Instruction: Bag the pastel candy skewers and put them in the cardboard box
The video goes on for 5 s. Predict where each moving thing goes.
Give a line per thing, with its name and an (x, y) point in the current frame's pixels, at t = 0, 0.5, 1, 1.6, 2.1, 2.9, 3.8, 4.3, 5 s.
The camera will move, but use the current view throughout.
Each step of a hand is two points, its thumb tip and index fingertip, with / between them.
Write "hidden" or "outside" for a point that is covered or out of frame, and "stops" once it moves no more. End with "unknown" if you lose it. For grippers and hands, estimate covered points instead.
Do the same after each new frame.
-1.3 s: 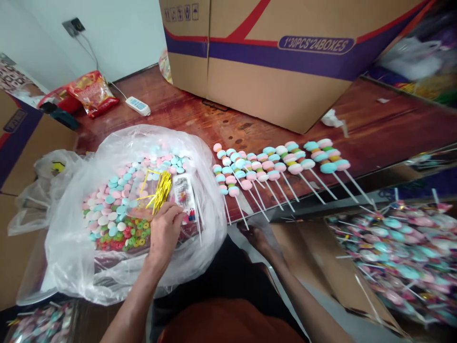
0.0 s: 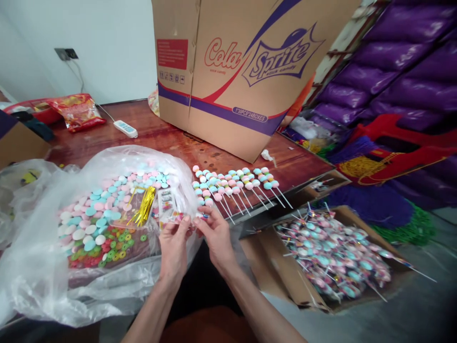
pastel candy skewer: (199, 194) (199, 194) (199, 194) (205, 191) (207, 207) (197, 217) (179, 216) (145, 215) (93, 230)
clear printed candy wrapper: (180, 220) (183, 224) (178, 217) (157, 204) (159, 201) (168, 206) (174, 212) (145, 212) (100, 227)
left hand: (190, 217)/(187, 221) (183, 220)/(181, 223) (173, 213)/(170, 220) (152, 200)/(154, 203) (160, 197)/(162, 201) (168, 202)/(170, 204) (175, 210)/(177, 209) (152, 219)/(158, 217) (95, 247)/(100, 248)
right hand: (195, 217)/(196, 213) (199, 219)/(202, 227) (212, 203)/(208, 211) (213, 206)/(208, 205) (230, 222)/(223, 222) (220, 226)/(214, 229) (196, 232)/(198, 241) (163, 233)/(165, 239) (141, 207)/(140, 214)

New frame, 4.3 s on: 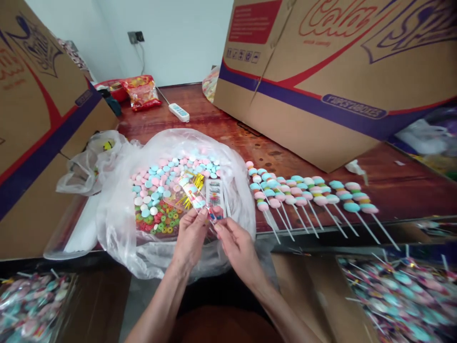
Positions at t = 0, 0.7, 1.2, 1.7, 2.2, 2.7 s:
pastel candy skewer: (199, 201) (151, 202) (156, 197) (156, 197) (173, 194) (198, 195)
clear printed candy wrapper: (196, 197) (151, 200) (156, 195) (156, 195) (173, 192) (199, 193)
gold twist tie: hidden hidden hidden (184, 190) (178, 210) (195, 216)
left hand: (211, 209)/(214, 208) (157, 219)/(159, 221) (159, 213)/(159, 217) (159, 211)/(154, 213) (175, 210)/(171, 214) (193, 212)/(190, 221)
right hand: (216, 225)/(215, 231) (190, 191)/(188, 197) (190, 185)/(186, 190) (190, 183)/(188, 189) (184, 212)/(185, 213) (197, 215)/(200, 218)

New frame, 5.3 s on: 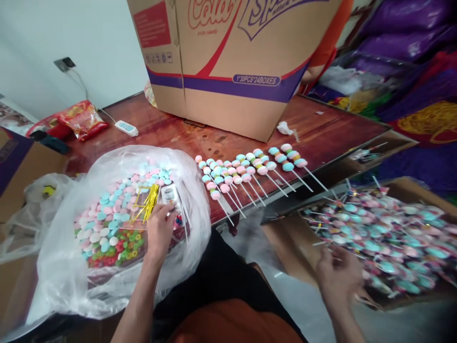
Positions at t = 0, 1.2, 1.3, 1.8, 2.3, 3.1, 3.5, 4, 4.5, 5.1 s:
pastel candy skewer: (211, 186) (211, 186) (211, 186) (212, 187) (217, 184) (216, 217) (217, 220) (219, 225) (222, 217) (217, 223)
clear printed candy wrapper: (171, 204) (184, 218) (184, 219) (180, 218) (172, 210) (175, 207) stops
left hand: (174, 212)/(176, 208) (182, 218)/(175, 223) (179, 216)/(178, 221) (169, 212)/(170, 219) (162, 206)/(165, 211) (166, 203)/(169, 204) (167, 203)/(169, 205) (171, 203)/(172, 206) (167, 203)/(170, 206) (166, 203)/(170, 206)
right hand: (325, 245)/(327, 243) (197, 217)/(204, 231) (200, 216)/(206, 231) (218, 202)/(214, 218) (225, 203)/(221, 207) (240, 236)/(231, 235) (244, 238)/(235, 237) (246, 236)/(237, 236) (241, 234)/(238, 235) (241, 238)/(232, 238)

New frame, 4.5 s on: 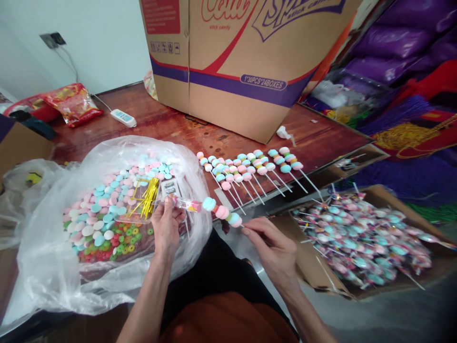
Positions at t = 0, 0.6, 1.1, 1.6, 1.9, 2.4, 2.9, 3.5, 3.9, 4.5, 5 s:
pastel candy skewer: (222, 212) (217, 219) (214, 222) (214, 221) (216, 221) (214, 217) (211, 218) (208, 222) (204, 225) (205, 221) (203, 221)
clear printed candy wrapper: (176, 202) (175, 204) (172, 203) (175, 202) (175, 202) (172, 203) stops
left hand: (172, 196)/(173, 199) (170, 196)/(172, 200) (165, 197)/(169, 201) (169, 197)/(172, 200) (172, 197)/(173, 202) (167, 196)/(171, 201) (167, 196)/(171, 203) (163, 199)/(168, 203) (158, 203)/(164, 205) (159, 205)/(161, 205) (174, 203)/(171, 204)
right hand: (245, 228)/(243, 229) (245, 232)/(238, 232) (241, 234)/(236, 238) (244, 235)/(235, 235) (244, 233)/(238, 233) (237, 232)/(235, 236) (232, 232)/(231, 237) (237, 241)/(229, 240) (231, 246)/(224, 245) (227, 241)/(224, 244) (229, 242)/(222, 240)

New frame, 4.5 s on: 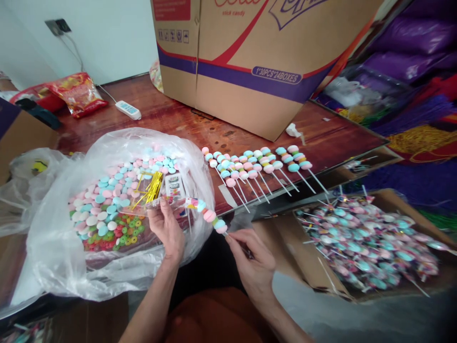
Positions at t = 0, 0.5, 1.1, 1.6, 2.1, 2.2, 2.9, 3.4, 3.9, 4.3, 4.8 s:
pastel candy skewer: (210, 216) (207, 217) (206, 216) (196, 210) (193, 209) (194, 211) (192, 205) (192, 207) (194, 208) (196, 204) (192, 206)
clear printed candy wrapper: (173, 202) (175, 200) (179, 199) (181, 197) (180, 197) (181, 198) (181, 197) (183, 198) (185, 199) (190, 199) (184, 199)
left hand: (164, 199)/(165, 199) (179, 198)/(175, 198) (187, 198)/(184, 198) (188, 198)/(187, 199) (183, 198)/(185, 200) (181, 198)/(184, 197) (185, 198)/(187, 200) (187, 200)/(190, 201) (192, 201)/(196, 202) (199, 202)/(199, 202) (182, 195)/(182, 197)
right hand: (231, 238)/(228, 240) (232, 239)/(225, 236) (231, 233)/(225, 232) (220, 230)/(211, 230) (213, 229)/(206, 232) (215, 231)/(208, 233) (212, 228)/(204, 223) (209, 229)/(198, 208) (208, 226)/(197, 208) (208, 219)/(209, 212) (208, 223)/(206, 221)

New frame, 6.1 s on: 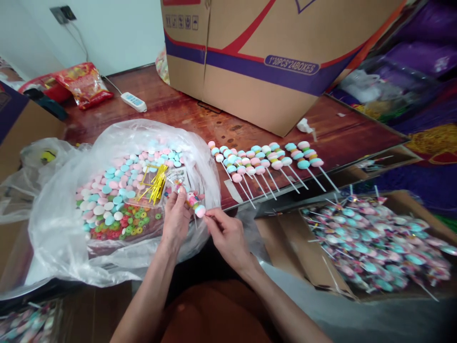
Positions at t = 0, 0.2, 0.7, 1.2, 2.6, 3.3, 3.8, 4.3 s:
left hand: (187, 187)/(188, 190) (187, 188)/(192, 193) (193, 191)/(195, 195) (183, 186)/(189, 198) (194, 207)/(193, 205) (192, 206)/(195, 203) (192, 209)/(194, 211) (190, 207)/(191, 209)
right hand: (207, 216)/(203, 220) (206, 214)/(205, 220) (202, 210)/(199, 216) (207, 212)/(200, 217) (209, 207)/(202, 209) stops

